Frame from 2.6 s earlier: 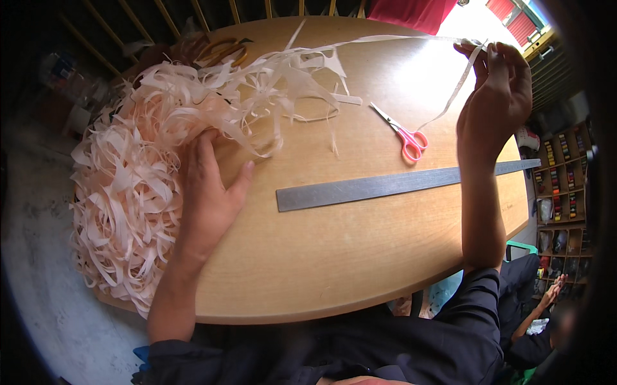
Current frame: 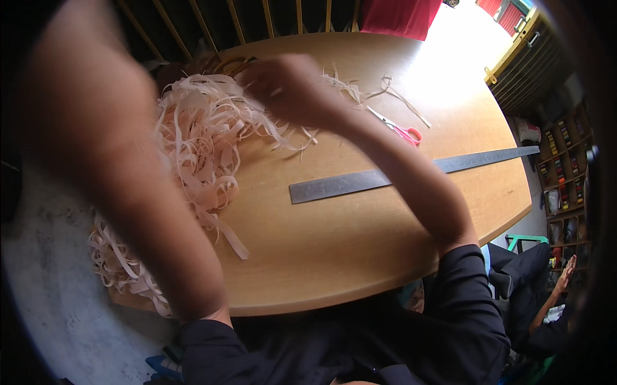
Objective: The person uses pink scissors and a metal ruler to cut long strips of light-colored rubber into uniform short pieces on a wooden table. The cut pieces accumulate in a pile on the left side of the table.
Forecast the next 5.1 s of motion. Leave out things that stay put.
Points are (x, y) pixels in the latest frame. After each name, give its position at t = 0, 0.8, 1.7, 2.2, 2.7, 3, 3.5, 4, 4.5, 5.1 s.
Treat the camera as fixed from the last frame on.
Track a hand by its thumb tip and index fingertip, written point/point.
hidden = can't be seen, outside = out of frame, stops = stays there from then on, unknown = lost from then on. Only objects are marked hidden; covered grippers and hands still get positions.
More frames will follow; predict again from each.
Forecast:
long pale rubber strip: (393, 92) (406, 84) (441, 114) (377, 102) (319, 80) (277, 103) (283, 165) (342, 177) (316, 182) (295, 166)
tangled heap of pale rubber strips: (193, 149) (172, 171) (161, 172) (176, 165) stops
right hand: (250, 89)/(243, 83) (404, 79)/(407, 80) (445, 71)/(444, 75) (375, 105)/(377, 106) (370, 115)/(371, 125) (364, 138)/(367, 146) (353, 173)/(362, 177) (357, 184)/(366, 185) (353, 189)/(369, 185) (368, 134)/(377, 135)

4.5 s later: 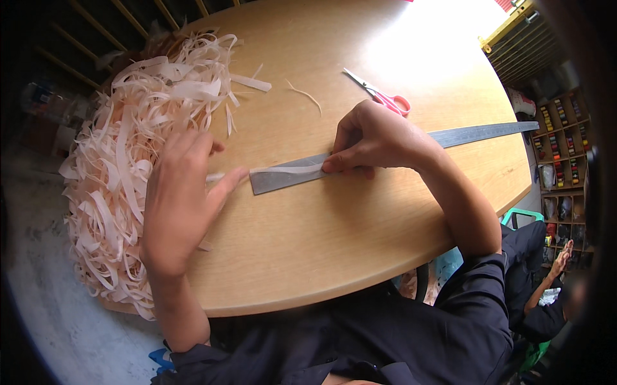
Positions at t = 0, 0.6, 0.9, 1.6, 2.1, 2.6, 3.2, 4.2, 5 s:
pink-handled scissors: (381, 98) (381, 98) (381, 98) (381, 98) (381, 98) (381, 98) (382, 100) (394, 75) (342, 213)
long pale rubber strip: (275, 170) (246, 155) (243, 162) (247, 173) (300, 177) (281, 179) (286, 180) (286, 176) (291, 163)
left hand: (238, 167)/(220, 149) (318, 191)/(324, 156) (319, 197)/(321, 164) (318, 199)/(324, 174) (268, 190)/(266, 182) (244, 190)/(234, 189) (243, 190)/(233, 189) (243, 191)/(236, 192) (284, 183)/(279, 183)
right hand: (328, 170)/(347, 163) (341, 104)/(354, 105) (368, 105)/(378, 108) (364, 155)/(356, 152) (365, 169)/(352, 168) (363, 169)/(356, 165) (402, 113)/(409, 108) (395, 100)/(387, 101) (341, 253)/(375, 253)

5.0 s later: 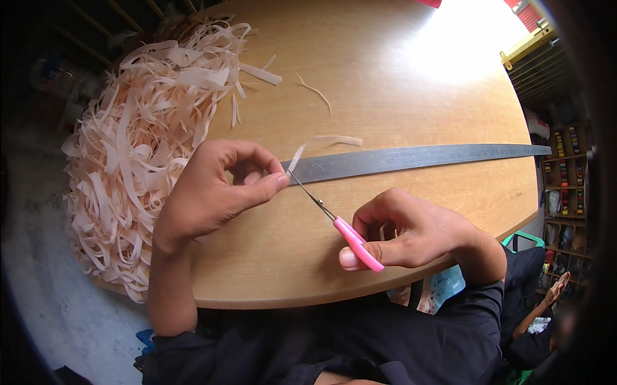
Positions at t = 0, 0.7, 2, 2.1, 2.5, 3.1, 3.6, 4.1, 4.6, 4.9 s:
pink-handled scissors: (339, 222) (352, 188) (405, 113) (400, 115) (383, 112) stops
long pale rubber strip: (294, 162) (200, 237) (296, 168) (307, 174) (218, 210) (308, 165) (299, 178) (300, 177) (292, 176) (291, 174)
left hand: (284, 182)/(279, 181) (269, 173)/(265, 171) (288, 171)/(299, 143) (295, 180)/(309, 150) (324, 208)/(340, 164) (260, 181)/(262, 174) (239, 187)/(238, 185) (236, 185)/(234, 184) stops
right hand: (333, 263)/(370, 264) (351, 228)/(359, 226) (424, 128)/(423, 130) (418, 125)/(416, 129) (342, 215)/(349, 207) (372, 152)/(382, 159) (361, 168)/(373, 168) (377, 149)/(379, 146) (373, 180)/(360, 175) (368, 185)/(349, 163)

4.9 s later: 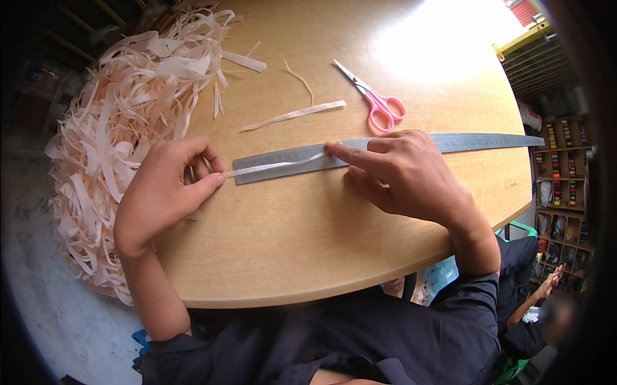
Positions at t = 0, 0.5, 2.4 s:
pink-handled scissors: (374, 99) (374, 99) (377, 125)
right hand: (359, 175)/(338, 152) (365, 168)/(346, 157) (364, 155)/(361, 151)

